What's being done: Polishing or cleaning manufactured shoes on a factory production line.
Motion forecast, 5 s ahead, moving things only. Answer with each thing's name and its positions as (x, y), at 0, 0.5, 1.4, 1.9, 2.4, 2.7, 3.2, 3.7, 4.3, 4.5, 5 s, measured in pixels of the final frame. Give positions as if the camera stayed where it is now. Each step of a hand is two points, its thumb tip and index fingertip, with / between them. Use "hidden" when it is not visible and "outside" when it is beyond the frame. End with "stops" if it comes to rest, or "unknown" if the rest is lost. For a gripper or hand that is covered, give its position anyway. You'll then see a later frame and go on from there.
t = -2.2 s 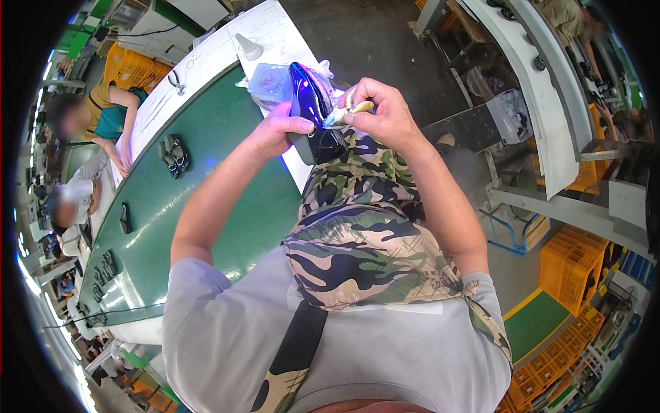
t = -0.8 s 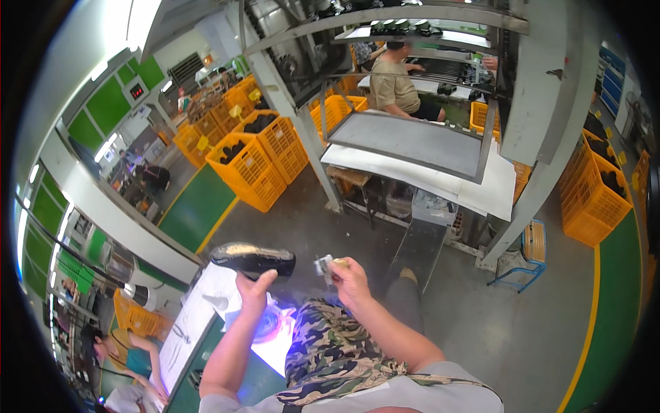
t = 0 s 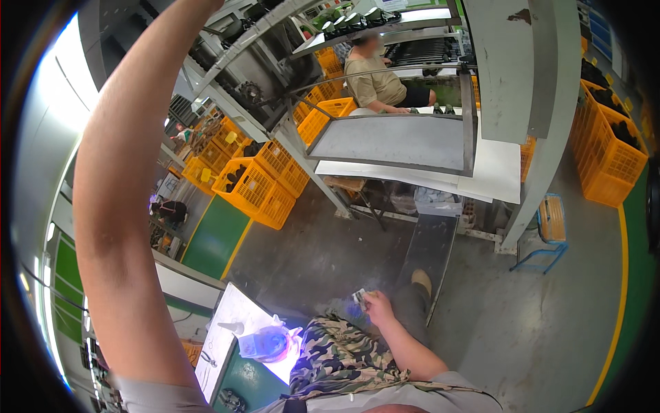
small cloth-wrapped brush: (361, 297) (361, 298) (377, 297) (374, 282) (332, 298) (295, 318) (279, 327) (280, 332) (291, 328) (295, 324) (246, 330)
glossy black shoe: (236, 399) (236, 399) (236, 399) (236, 399) (240, 391) (248, 392) (262, 401) (272, 400) (275, 396) (254, 382) (229, 366)
glossy black shoe: (229, 404) (229, 404) (229, 404) (229, 404) (230, 395) (236, 390) (251, 409) (259, 407) stops
left hand: outside outside (303, 396)/(298, 398) (248, 391)/(239, 398) (242, 384)/(235, 388) (257, 400)/(253, 391) outside/(274, 407) (287, 399)/(278, 405) (287, 396)/(292, 396) (262, 382)/(267, 378) (248, 359)/(233, 353)
right hand: (365, 294)/(367, 291) (366, 295)/(369, 295) (379, 292)/(378, 292) (374, 276)/(371, 275) (331, 293)/(332, 292) (295, 315)/(296, 311) (285, 333)/(283, 332) (285, 336)/(284, 335) (292, 324)/(296, 321) (296, 320)/(299, 317) (246, 330)/(247, 324)

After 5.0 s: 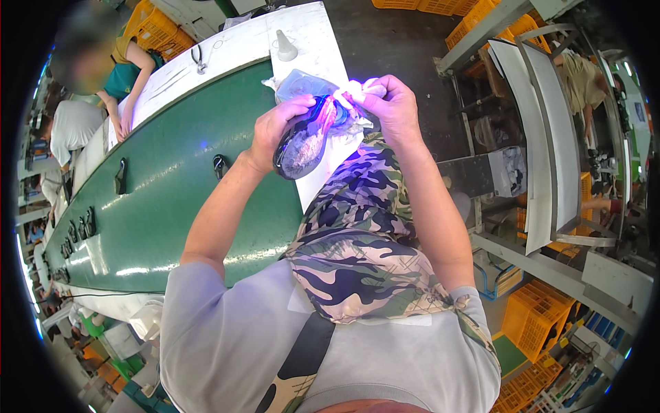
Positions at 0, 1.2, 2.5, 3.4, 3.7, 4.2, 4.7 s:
small cloth-wrapped brush: (357, 94) (370, 97) (374, 101) (371, 150) (385, 164) (420, 144) (464, 170)
glossy black shoe: (306, 137) (331, 141) (334, 160) (340, 146) (341, 142) (359, 122) (461, 88)
left hand: (311, 129)/(305, 108) (326, 176)/(334, 135) (328, 178)/(350, 148) (338, 141)/(357, 132) (336, 134)/(354, 121) (349, 119)/(366, 94) (474, 98)/(468, 78)
right hand: (359, 95)/(368, 91) (365, 102)/(374, 95) (372, 104)/(383, 101) (371, 159)/(385, 151) (386, 171)/(400, 167) (416, 149)/(427, 148) (466, 169)/(465, 171)

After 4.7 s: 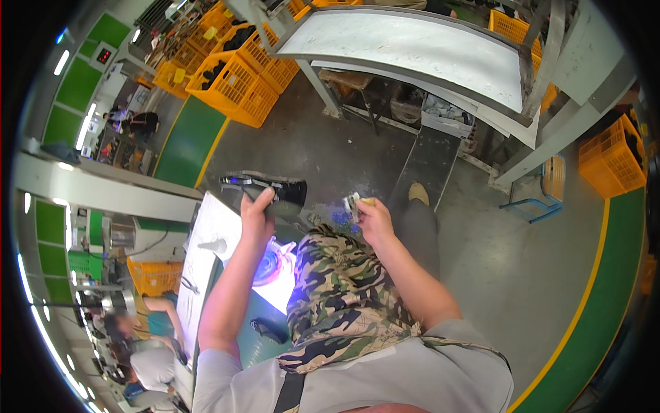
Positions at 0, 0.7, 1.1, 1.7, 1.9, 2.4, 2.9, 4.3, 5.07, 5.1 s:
small cloth-wrapped brush: (357, 204) (360, 205) (374, 202) (326, 208) (312, 216) (290, 233) (256, 258) (256, 273) (269, 271) (270, 270)
glossy black shoe: (264, 191) (297, 127) (324, 82) stops
glossy black shoe: (269, 329) (269, 329) (269, 329) (272, 318) (274, 321) (234, 309) (239, 307) (242, 290) (242, 283) (242, 282)
left hand: (270, 189)/(264, 176) (363, 35)/(350, 24) (242, 277)/(233, 272) (285, 312)/(278, 317) (284, 315)/(284, 317) (256, 302)/(246, 292) (261, 289)/(240, 279) (259, 294)/(260, 265) (260, 280)/(259, 259) (260, 279)/(259, 259)
right hand: (356, 202)/(360, 202) (361, 205)/(366, 203) (375, 198)/(378, 197) (326, 204)/(331, 201) (311, 212)/(317, 208) (287, 231)/(291, 225) (254, 259)/(255, 252) (260, 275)/(261, 268) (273, 273)/(274, 266) (275, 272)/(275, 266)

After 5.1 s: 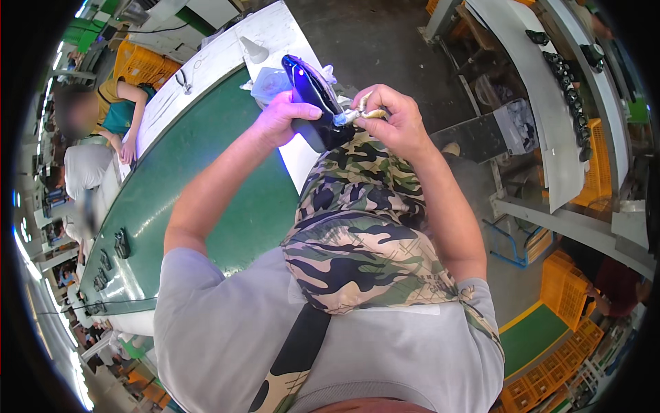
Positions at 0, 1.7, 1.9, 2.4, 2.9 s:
small cloth-wrapped brush: (357, 115) (436, 137) (432, 132) (439, 133) (351, 120)
glossy black shoe: (317, 103) hidden (618, 84) hidden hidden
right hand: (359, 122)/(372, 115) (438, 135)/(440, 137) (437, 135)/(439, 135) (447, 133)/(447, 134) (354, 109)/(357, 108)

